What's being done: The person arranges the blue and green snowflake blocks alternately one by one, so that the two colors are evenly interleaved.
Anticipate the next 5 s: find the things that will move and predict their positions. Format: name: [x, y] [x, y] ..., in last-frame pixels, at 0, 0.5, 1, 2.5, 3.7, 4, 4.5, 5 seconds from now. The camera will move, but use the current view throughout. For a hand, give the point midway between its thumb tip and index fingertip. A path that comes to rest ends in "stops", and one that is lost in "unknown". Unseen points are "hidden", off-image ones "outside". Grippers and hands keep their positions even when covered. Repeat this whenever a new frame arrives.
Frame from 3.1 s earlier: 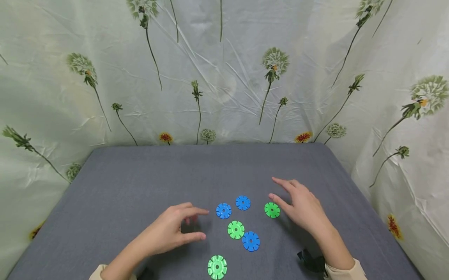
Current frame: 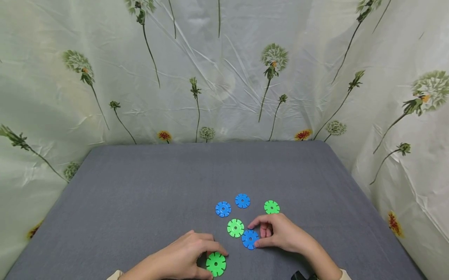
green snowflake block: [216, 264] [214, 267] [203, 239] [166, 176] stops
left hand: [218, 272] [217, 274] [204, 245] [165, 177] stops
right hand: [250, 241] [250, 241] [250, 241] [249, 242] [245, 245] [245, 248] [244, 248] [243, 240]

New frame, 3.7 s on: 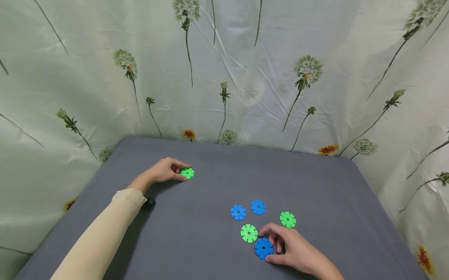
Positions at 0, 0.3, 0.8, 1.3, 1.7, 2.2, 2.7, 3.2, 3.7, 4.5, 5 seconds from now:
blue snowflake block: [264, 248] [263, 250] [264, 250] [264, 242] [260, 222] [247, 191] [232, 177] [216, 173] [209, 173] [205, 174] [205, 174]
right hand: [260, 252] [260, 255] [259, 255] [259, 247] [256, 226] [242, 194] [227, 179] [211, 174] [204, 173] [200, 175] [199, 175]

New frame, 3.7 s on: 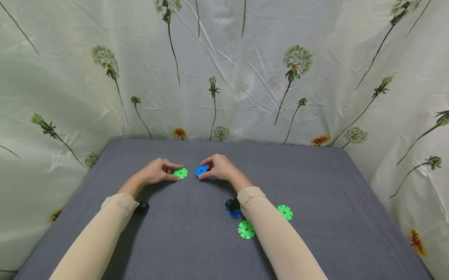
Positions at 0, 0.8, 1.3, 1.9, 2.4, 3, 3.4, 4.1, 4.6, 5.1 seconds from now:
left hand: [179, 174] [179, 174] [180, 174] [180, 174] [180, 173] [182, 172] [191, 171] [196, 173] stops
right hand: [196, 172] [193, 174] [192, 174] [192, 174] [192, 173] [198, 173] [208, 179] [227, 199] [240, 209] [246, 227]

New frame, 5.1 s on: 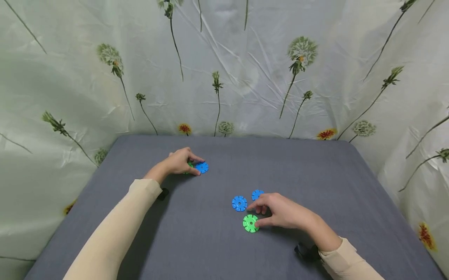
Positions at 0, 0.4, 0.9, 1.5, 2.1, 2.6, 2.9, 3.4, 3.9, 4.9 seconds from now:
green snowflake block: [251, 223] [251, 223] [251, 224] [250, 224] [250, 225] [250, 224] [249, 211] [237, 182] [226, 172] [218, 169]
right hand: [249, 222] [249, 226] [248, 226] [247, 229] [245, 231] [246, 230] [244, 216] [232, 187] [221, 175] [212, 170]

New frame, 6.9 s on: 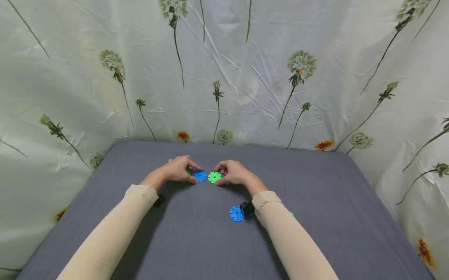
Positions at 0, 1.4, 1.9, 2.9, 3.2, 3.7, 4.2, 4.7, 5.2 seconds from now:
left hand: [199, 178] [214, 181] stops
right hand: [212, 178] [230, 203] [234, 219] [234, 223] [233, 222] [231, 225] [232, 226] [232, 227] [233, 211]

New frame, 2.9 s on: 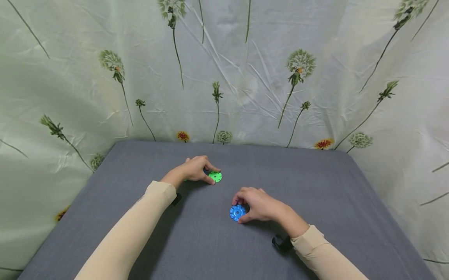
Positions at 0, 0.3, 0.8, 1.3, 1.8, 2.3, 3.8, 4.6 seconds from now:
blue snowflake block: [238, 213] [238, 213] [237, 215] [238, 218] [238, 217] [240, 202] [233, 175] [232, 176]
right hand: [234, 217] [233, 217] [230, 219] [232, 220] [231, 221] [233, 206] [227, 176] [225, 176]

